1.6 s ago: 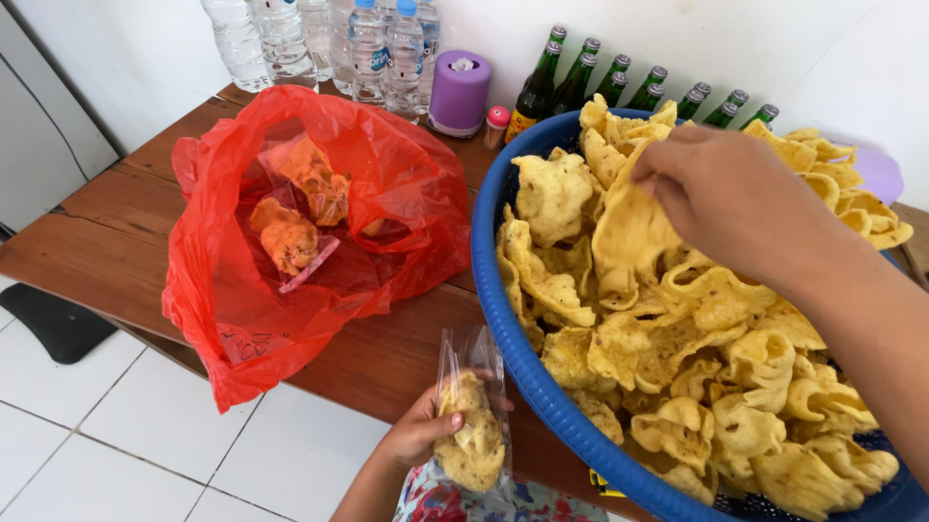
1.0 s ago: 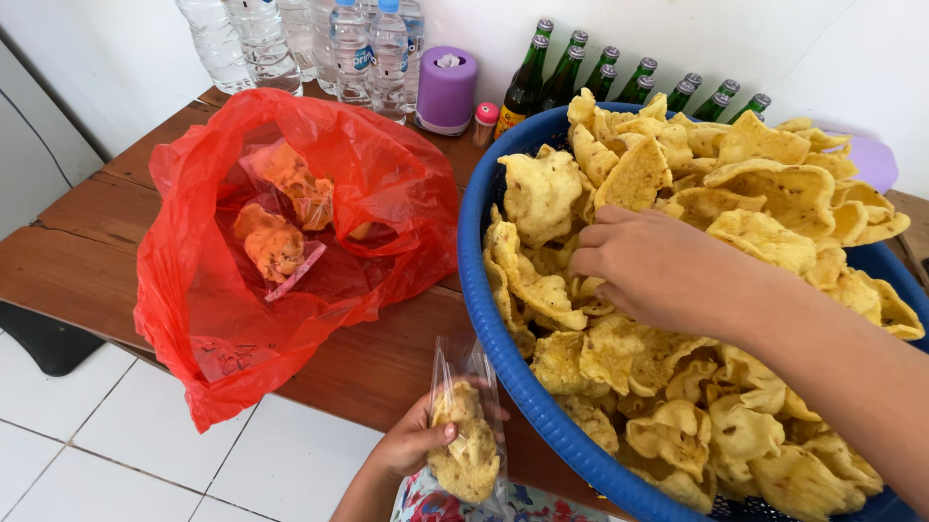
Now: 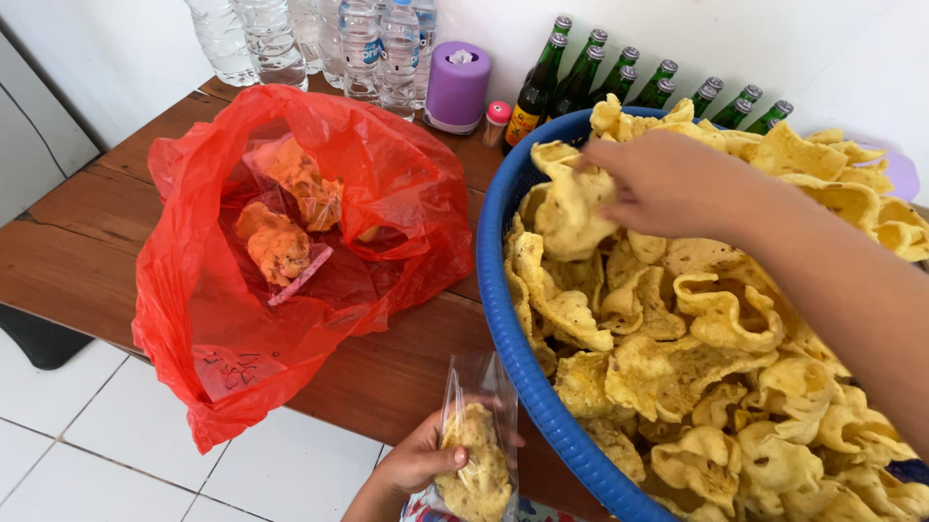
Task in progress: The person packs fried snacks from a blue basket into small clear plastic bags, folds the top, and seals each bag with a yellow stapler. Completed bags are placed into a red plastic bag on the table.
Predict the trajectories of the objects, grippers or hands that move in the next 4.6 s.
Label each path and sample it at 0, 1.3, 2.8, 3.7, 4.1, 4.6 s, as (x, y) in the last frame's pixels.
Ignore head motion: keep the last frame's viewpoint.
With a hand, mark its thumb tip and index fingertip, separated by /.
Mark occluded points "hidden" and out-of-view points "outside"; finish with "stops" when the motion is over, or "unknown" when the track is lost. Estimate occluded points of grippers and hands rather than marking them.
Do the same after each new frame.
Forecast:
small clear bag of crackers: (476, 449) (480, 455) (460, 469) (462, 469) outside outside
small yellow fried cracker: hidden hidden hidden (661, 399) outside outside
round pale fried cracker: (575, 206) (569, 265) (545, 258) (545, 258) (545, 258) hidden
left hand: (466, 454)/(501, 401) (469, 463)/(507, 413) (447, 460)/(470, 408) (453, 484)/(481, 420) outside outside
right hand: (598, 213)/(582, 175) (599, 380)/(577, 349) (617, 354)/(597, 332) (731, 406)/(712, 402) outside outside

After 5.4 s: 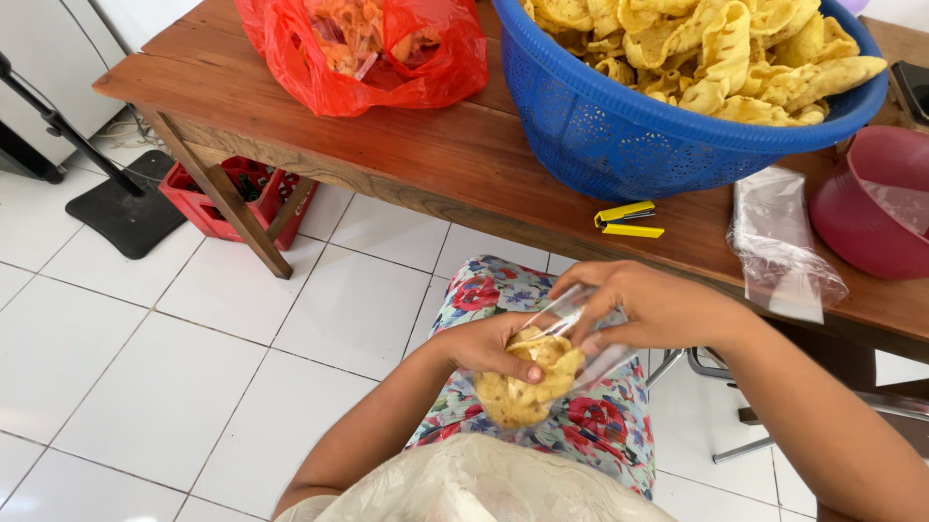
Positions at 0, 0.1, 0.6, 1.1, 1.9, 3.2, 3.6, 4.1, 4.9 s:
small clear bag of crackers: (537, 370) (535, 357) (521, 319) (524, 318) (509, 326) (504, 351) stops
left hand: (543, 379)/(573, 338) (541, 360)/(566, 326) (535, 323)/(538, 281) (520, 290)/(534, 283) (492, 287)/(501, 280) (482, 302)/(488, 300) (499, 308)/(495, 298) (508, 308)/(504, 300) (506, 311)/(503, 305)
right hand: (592, 353)/(574, 341) (590, 314)/(582, 303) (569, 289)/(569, 256) (571, 291)/(581, 254) (536, 303)/(536, 296) (539, 310)/(533, 302) (537, 316)/(532, 308) stops

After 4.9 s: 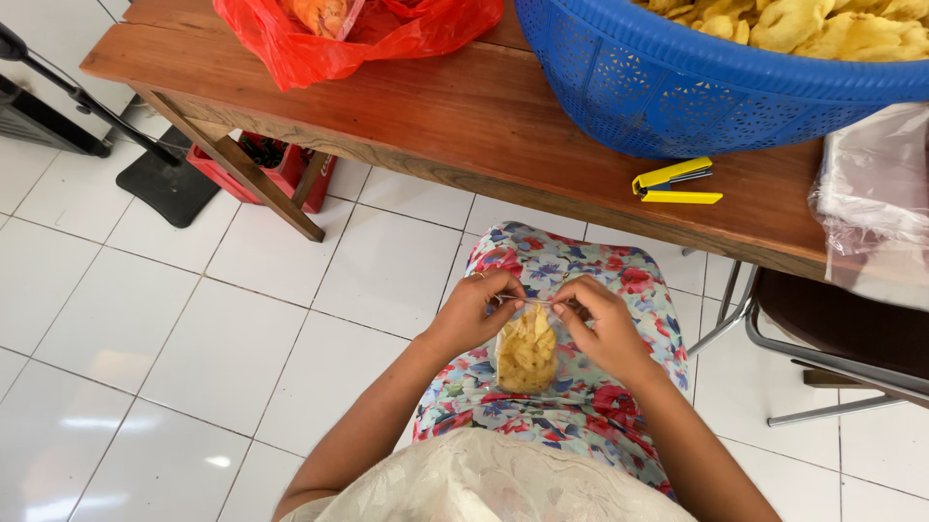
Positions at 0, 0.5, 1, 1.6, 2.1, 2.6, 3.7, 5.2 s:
small clear bag of crackers: (527, 347) (530, 353) (531, 361) (543, 351) (541, 364) (544, 366) (419, 340) (572, 334)
yellow stapler: (674, 183) (674, 183) (674, 183) (674, 183) (674, 183) (674, 183) (667, 194) (619, 285)
left hand: (521, 304)/(518, 297) (509, 306)/(517, 303) (530, 326)/(533, 312) (539, 329)/(539, 324) (537, 323)/(538, 313) (551, 327)/(552, 323) (420, 247)/(411, 262) (571, 311)/(565, 307)
right hand: (557, 309)/(555, 304) (569, 316)/(558, 310) (562, 333)/(558, 313) (562, 338)/(560, 317) (567, 332)/(566, 330) (567, 325)/(564, 324) (663, 219)/(689, 175) (629, 274)/(631, 251)

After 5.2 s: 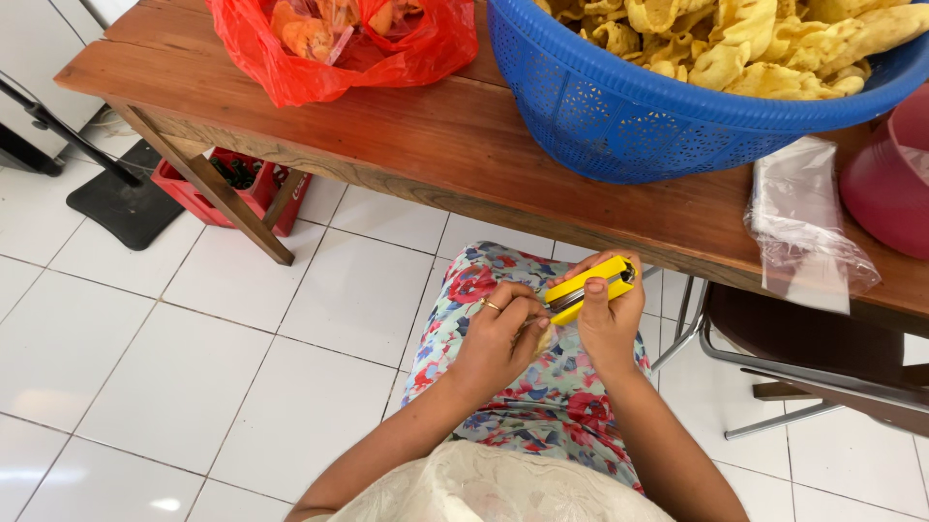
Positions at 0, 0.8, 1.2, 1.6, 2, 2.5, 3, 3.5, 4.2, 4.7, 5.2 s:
small clear bag of crackers: (544, 339) (557, 343) (559, 344) (545, 343) (552, 341) (552, 344) (545, 343) (544, 344) (545, 361) (550, 363) (550, 370)
yellow stapler: (588, 289) (593, 289) (595, 287) (625, 275) (603, 287) (611, 287) (605, 284) (577, 283) stops
right hand: (596, 282)/(596, 265) (599, 264)/(597, 266) (601, 256)/(590, 267) (653, 239)/(620, 255) (624, 247)/(599, 266) (621, 248)/(601, 276) (623, 245)/(600, 267) (582, 255)/(577, 255) (577, 255)/(572, 267) (583, 252)/(564, 272) (575, 256)/(563, 274)

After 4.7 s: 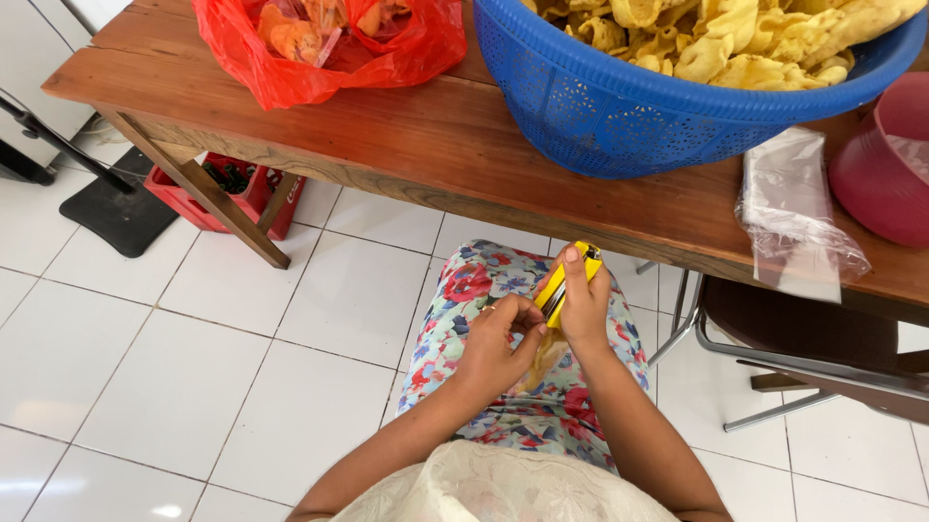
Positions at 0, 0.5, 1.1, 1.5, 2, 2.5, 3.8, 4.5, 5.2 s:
small clear bag of crackers: (544, 357) (544, 364) (471, 172) (464, 128) (464, 128) (464, 128) (464, 128) hidden hidden
yellow stapler: (566, 283) (567, 281) (668, 290) (661, 267) (569, 274) (576, 293) (659, 282) (727, 308) (767, 299)
left hand: (542, 325)/(534, 317) (543, 328)/(536, 315) (390, 178)/(388, 171) (423, 197)/(397, 179) (565, 289)/(578, 276) (584, 298)/(580, 288) (659, 297)/(656, 278) (733, 324)/(721, 306) (769, 325)/(764, 301)
right hand: (575, 246)/(557, 266) (567, 250)/(556, 268) (734, 288)/(682, 269) (702, 280)/(677, 255) (587, 300)/(603, 285) (591, 303)/(595, 285) (694, 296)/(693, 277) (748, 320)/(755, 315) (828, 293)/(831, 279)

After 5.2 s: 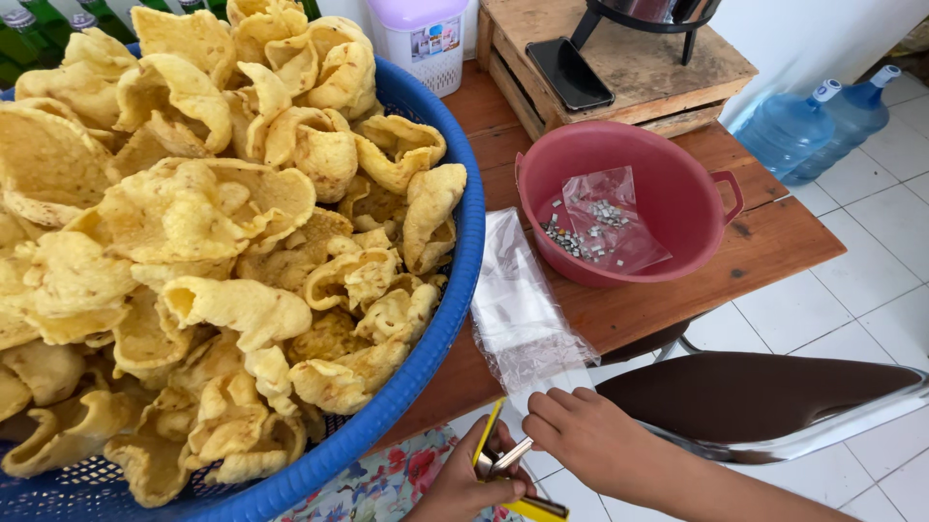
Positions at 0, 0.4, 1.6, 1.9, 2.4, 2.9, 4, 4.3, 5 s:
yellow stapler: (505, 467) (503, 446) (491, 456) (481, 453) (457, 433) (446, 420) (433, 494) outside outside
pink plastic basin: (621, 203) (621, 203) (621, 203) (621, 203) (620, 217) (625, 230) stops
strip of staples: hidden hidden hidden hidden hidden hidden (557, 304) outside outside
left hand: (522, 488)/(514, 444) (511, 516)/(526, 450) (497, 433)/(510, 398) (493, 434)/(501, 437) (460, 425)/(472, 414) (442, 406)/(464, 381) (413, 443)/(441, 437) outside outside
right hand: (547, 450)/(543, 434) (550, 426)/(540, 413) (545, 416)/(550, 403) (536, 363)/(537, 346) (552, 282)/(547, 258) (576, 220)/(570, 220) (574, 306)/(560, 276) outside/(391, 492) outside

